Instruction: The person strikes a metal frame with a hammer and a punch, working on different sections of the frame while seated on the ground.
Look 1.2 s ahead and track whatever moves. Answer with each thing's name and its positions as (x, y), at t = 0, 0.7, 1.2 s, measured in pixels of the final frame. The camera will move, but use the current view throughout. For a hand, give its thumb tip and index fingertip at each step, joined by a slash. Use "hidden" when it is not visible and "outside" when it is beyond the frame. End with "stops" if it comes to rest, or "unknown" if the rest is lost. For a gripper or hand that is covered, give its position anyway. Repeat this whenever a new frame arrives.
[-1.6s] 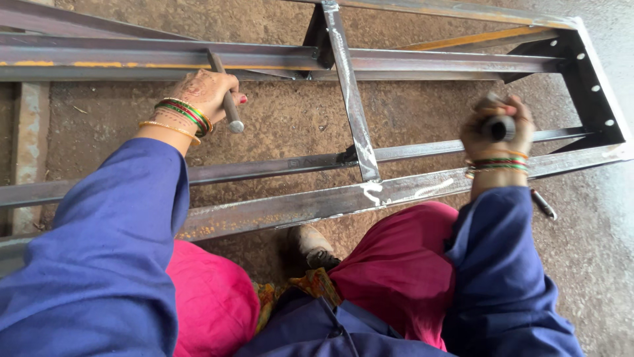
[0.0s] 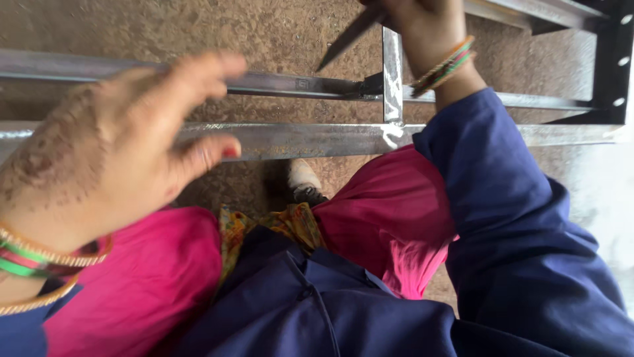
steel punch (chisel rod): (374, 12) outside outside
left hand: (230, 150)/(228, 70) (231, 202)/(243, 175) (234, 210)/(232, 191)

